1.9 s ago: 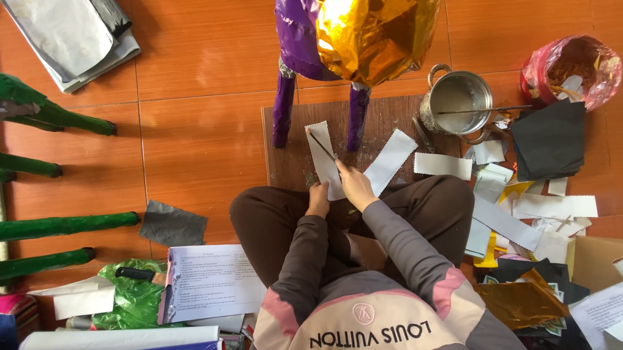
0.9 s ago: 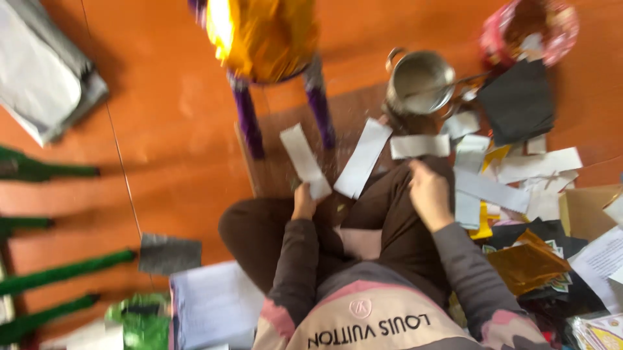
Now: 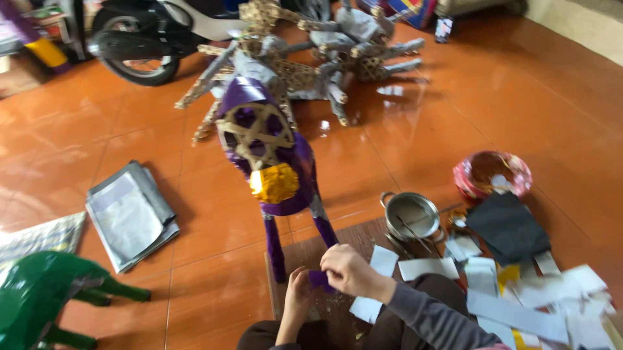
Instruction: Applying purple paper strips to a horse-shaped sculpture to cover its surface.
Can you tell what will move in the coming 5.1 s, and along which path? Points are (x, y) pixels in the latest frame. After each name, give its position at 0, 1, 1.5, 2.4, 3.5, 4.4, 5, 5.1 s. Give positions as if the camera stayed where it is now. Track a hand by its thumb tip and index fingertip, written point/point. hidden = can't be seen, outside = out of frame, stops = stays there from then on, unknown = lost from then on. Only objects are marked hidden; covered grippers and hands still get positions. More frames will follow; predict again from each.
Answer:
purple paper strip with white back: (320, 280) (249, 112) (251, 115) (249, 116) hidden hidden hidden hidden
purple paper strip with white back: (380, 269) (380, 269) (380, 269) (380, 269) (380, 269) (350, 293) (323, 292) (327, 290)
thin glue stick applicator: (414, 235) (414, 235) (414, 235) (414, 235) (414, 235) (414, 235) (401, 234) (398, 234)
left hand: (321, 288)/(314, 273) (165, 120)/(188, 139) (212, 119)/(222, 138) (228, 149)/(225, 132) (268, 255)/(269, 253) (339, 311)/(343, 315) (328, 312)/(324, 311) (330, 309)/(326, 309)
right hand: (328, 269)/(325, 275) (307, 88)/(313, 107) (287, 111)/(288, 125) (287, 127)/(269, 103) (357, 250)/(350, 246) (350, 321)/(353, 315) (411, 254)/(410, 253) (401, 255)/(397, 253)

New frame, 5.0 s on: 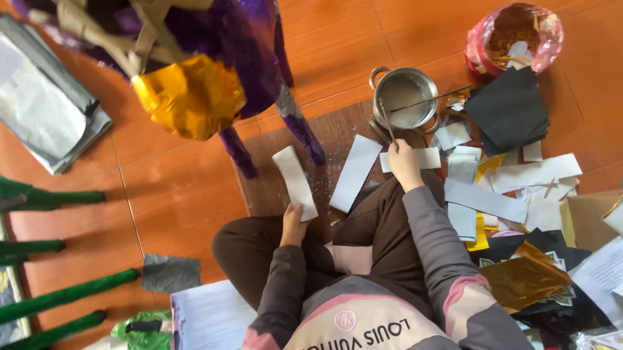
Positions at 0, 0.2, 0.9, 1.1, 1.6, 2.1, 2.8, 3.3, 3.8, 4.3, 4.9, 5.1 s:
purple paper strip with white back: (295, 182) (298, 181) (301, 183) (304, 183) (309, 180) (309, 180) (297, 191) (296, 189) (299, 190) (299, 192) (301, 198) (294, 196)
thin glue stick applicator: (387, 122) (383, 122) (298, 172) (296, 172) (333, 226) (314, 232) (290, 179) (288, 175) (303, 174) (318, 173) (406, 130) (406, 130)
left hand: (301, 201)/(297, 198) (303, 199)/(298, 197) (304, 204)/(299, 200) (310, 206)/(302, 203) (306, 203)/(307, 203) (304, 202)/(304, 202) (301, 207)/(302, 208) (303, 209)/(302, 209) (302, 210)/(301, 210) (302, 208)/(299, 206) (293, 192)/(300, 190) (287, 195)/(289, 189)
right hand: (394, 145)/(393, 142) (383, 146)/(379, 143) (327, 185)/(318, 179) (324, 195)/(316, 182) (356, 246)/(350, 240) (344, 252)/(337, 241) (315, 198)/(303, 188) (314, 193)/(304, 185) (327, 199)/(316, 180) (347, 193)/(340, 183) (319, 194)/(309, 179) (300, 190)/(299, 193)

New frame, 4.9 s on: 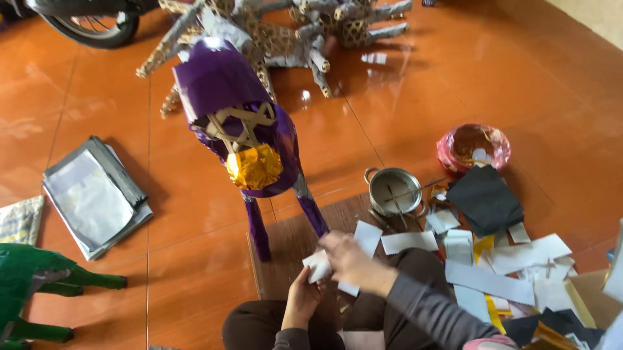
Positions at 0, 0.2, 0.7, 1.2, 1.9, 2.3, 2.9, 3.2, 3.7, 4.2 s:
purple paper strip with white back: (317, 265) (312, 259) (300, 228) (235, 118) (236, 110) (235, 112) (235, 109) (236, 113) (240, 121) (240, 121)
left hand: (309, 266)/(315, 265) (305, 267)/(306, 262) (258, 257)/(257, 248) (129, 128)/(167, 145) (176, 94)/(198, 103) (186, 97)/(202, 105) (206, 132)/(203, 106) (250, 126)/(239, 104) (221, 171)/(214, 150) (304, 280)/(306, 276)
right hand: (333, 262)/(324, 247) (318, 252)/(317, 254) (348, 198)/(333, 193) (302, 76)/(299, 90) (279, 86)/(276, 97) (275, 95)/(273, 96) (281, 75)/(256, 60) (280, 98)/(268, 103) (301, 136)/(293, 116) (321, 267)/(322, 265)

